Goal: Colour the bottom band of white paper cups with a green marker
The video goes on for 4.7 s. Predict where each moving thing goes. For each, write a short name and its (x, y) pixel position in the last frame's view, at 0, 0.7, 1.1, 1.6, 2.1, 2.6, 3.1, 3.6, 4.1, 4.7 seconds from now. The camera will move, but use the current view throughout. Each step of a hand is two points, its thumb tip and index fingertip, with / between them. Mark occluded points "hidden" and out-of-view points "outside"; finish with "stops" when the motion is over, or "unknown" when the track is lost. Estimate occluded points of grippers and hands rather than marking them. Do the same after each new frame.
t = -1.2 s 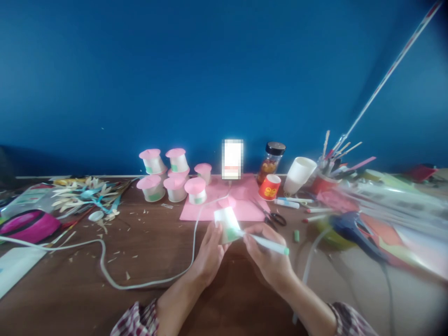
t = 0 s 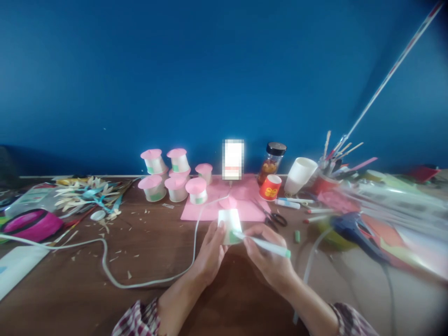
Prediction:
green marker with white barrel: (263, 244) (264, 246) (265, 246) (265, 240) (266, 238) (264, 234) (262, 237) (267, 236) stops

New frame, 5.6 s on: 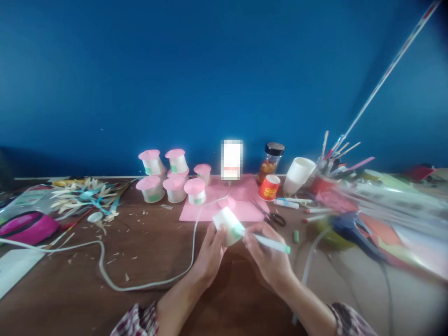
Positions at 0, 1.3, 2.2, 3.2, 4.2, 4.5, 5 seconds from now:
green marker with white barrel: (265, 241) (264, 239) (263, 238) (263, 239) (263, 230) stops

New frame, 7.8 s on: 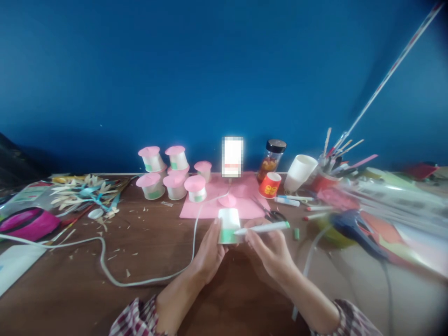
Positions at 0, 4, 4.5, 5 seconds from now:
left hand: (220, 217)/(234, 225) (218, 221)/(230, 216) stops

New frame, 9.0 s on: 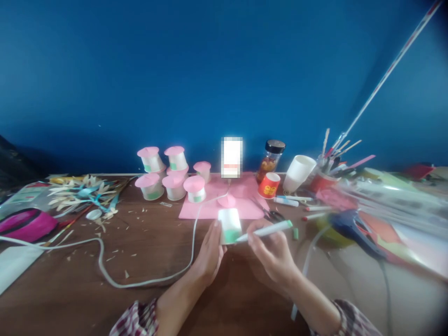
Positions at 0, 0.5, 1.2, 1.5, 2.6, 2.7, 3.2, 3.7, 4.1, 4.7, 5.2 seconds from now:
white paper cup with green patch: hidden (227, 226) (228, 226) (228, 226) (228, 227) (229, 228) (232, 231) stops
right hand: (249, 233)/(249, 239) (249, 232)/(250, 235) (247, 234)/(247, 236) (247, 232)/(247, 234) (255, 223)/(253, 225) (255, 223)/(254, 225) (257, 226)/(257, 227) (255, 231)/(253, 234) stops

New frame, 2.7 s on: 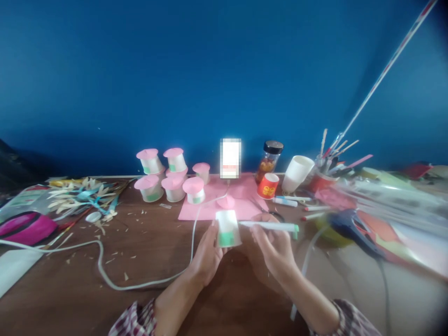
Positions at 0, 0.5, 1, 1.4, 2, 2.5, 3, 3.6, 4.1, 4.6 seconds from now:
left hand: (216, 219)/(230, 221) (221, 222)/(230, 220) (221, 223)/(230, 221) stops
right hand: (254, 224)/(252, 226) (255, 226)/(255, 227) (253, 232)/(252, 235) stops

